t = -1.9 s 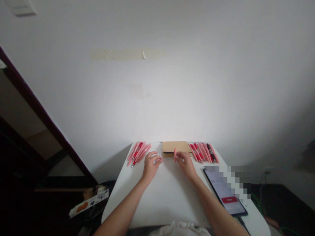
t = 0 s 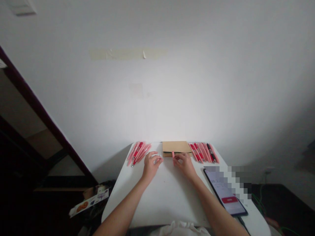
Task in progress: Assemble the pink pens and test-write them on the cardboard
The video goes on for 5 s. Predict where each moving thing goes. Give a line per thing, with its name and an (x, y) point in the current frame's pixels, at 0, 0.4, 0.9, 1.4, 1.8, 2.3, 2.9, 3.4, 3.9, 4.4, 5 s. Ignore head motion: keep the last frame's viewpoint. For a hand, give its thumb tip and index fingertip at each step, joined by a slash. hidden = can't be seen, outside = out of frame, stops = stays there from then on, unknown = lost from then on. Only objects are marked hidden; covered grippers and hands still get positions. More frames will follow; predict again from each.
right hand: (175, 158)/(173, 158) (174, 157)/(174, 158) (174, 159)/(172, 157) (173, 161)/(172, 160) (174, 161)/(172, 160) (175, 160)/(173, 159) (175, 160)/(173, 159) (170, 161)/(169, 160) (169, 162)/(167, 162) (171, 161)/(169, 161) (171, 160)/(170, 161)

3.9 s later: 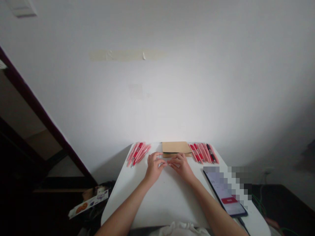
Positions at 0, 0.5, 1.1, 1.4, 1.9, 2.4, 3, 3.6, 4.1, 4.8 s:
thin white pen refill: (161, 157) (161, 157) (161, 157) (161, 157) (163, 159) (162, 158) (161, 156) (167, 157) (168, 162) (170, 161)
left hand: (165, 163)/(166, 164) (160, 162)/(162, 161) (161, 164)/(161, 164) (161, 165)/(160, 163) (162, 164)/(160, 165) (160, 162)/(160, 164) (159, 161)/(160, 163) (162, 159)/(163, 160) (165, 162)/(166, 163) (167, 161)/(167, 161)
right hand: (169, 163)/(168, 162) (171, 162)/(169, 162) (171, 161)/(170, 161) (171, 161)/(170, 161) (171, 161)/(171, 162) (171, 161)/(171, 161) (172, 160)/(171, 161) (174, 158)/(175, 159) (173, 160)/(172, 160) (171, 160)/(171, 161)

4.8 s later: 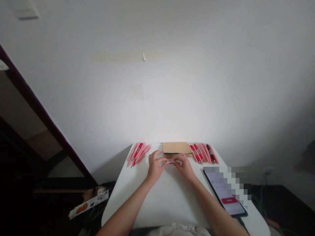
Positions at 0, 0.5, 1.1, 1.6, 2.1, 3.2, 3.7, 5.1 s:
pink pen grip tip: hidden hidden hidden hidden hidden (156, 159) (161, 159) (162, 163)
left hand: (167, 162)/(168, 161) (160, 159)/(161, 159) (160, 159)/(161, 159) (161, 160)/(162, 159) (161, 161)/(162, 160) (157, 160)/(156, 163) (161, 159)/(159, 160) (163, 162)/(163, 162)
right hand: (171, 161)/(171, 162) (180, 155)/(178, 154) (179, 155)/(178, 155) (177, 157)/(176, 156) (175, 160)/(172, 160) (178, 156)/(175, 156) (177, 157)/(175, 157) (173, 161)/(171, 160)

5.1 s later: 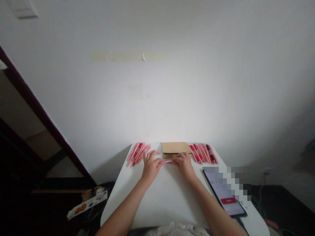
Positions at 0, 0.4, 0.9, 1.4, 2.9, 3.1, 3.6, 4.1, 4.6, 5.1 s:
pink pen barrel: (172, 163) (172, 163) (172, 164) (173, 163) (179, 157) (178, 157) (172, 161) stops
right hand: (172, 161)/(171, 160) (171, 162)/(169, 162) (171, 161)/(168, 162) (171, 162)/(170, 162) (182, 158)/(179, 158) (181, 158)/(178, 158) (176, 160)/(174, 161) stops

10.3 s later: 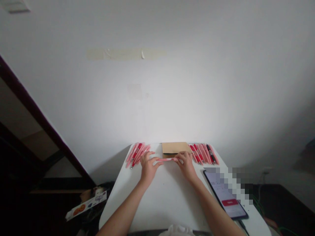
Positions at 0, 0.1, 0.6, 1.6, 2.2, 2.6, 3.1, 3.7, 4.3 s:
pink pen barrel: (171, 159) (172, 158) (172, 157) (187, 158) (187, 157) (186, 158) (189, 157) (184, 154) (179, 153)
pink pen grip tip: (160, 160) (161, 160) (161, 159) (178, 165) (179, 165) (177, 166) (181, 164) (176, 155) (173, 151)
brown cardboard piece: (176, 149) (176, 149) (176, 149) (176, 149) (176, 149) (176, 149) (175, 150) (173, 160) (172, 162)
left hand: (160, 161)/(160, 159) (159, 161)/(159, 159) (159, 160)/(159, 159) (164, 165)/(163, 164) (162, 164)/(162, 157) (167, 162)/(165, 149) (165, 159)/(167, 154) (160, 165)/(162, 164) (161, 167)/(165, 163)
right hand: (174, 158)/(174, 159) (176, 157)/(175, 158) (176, 157)/(176, 157) (193, 150)/(192, 158) (193, 149)/(189, 157) (193, 150)/(189, 156) (191, 148)/(187, 150) (183, 151)/(180, 154) (172, 152)/(171, 154)

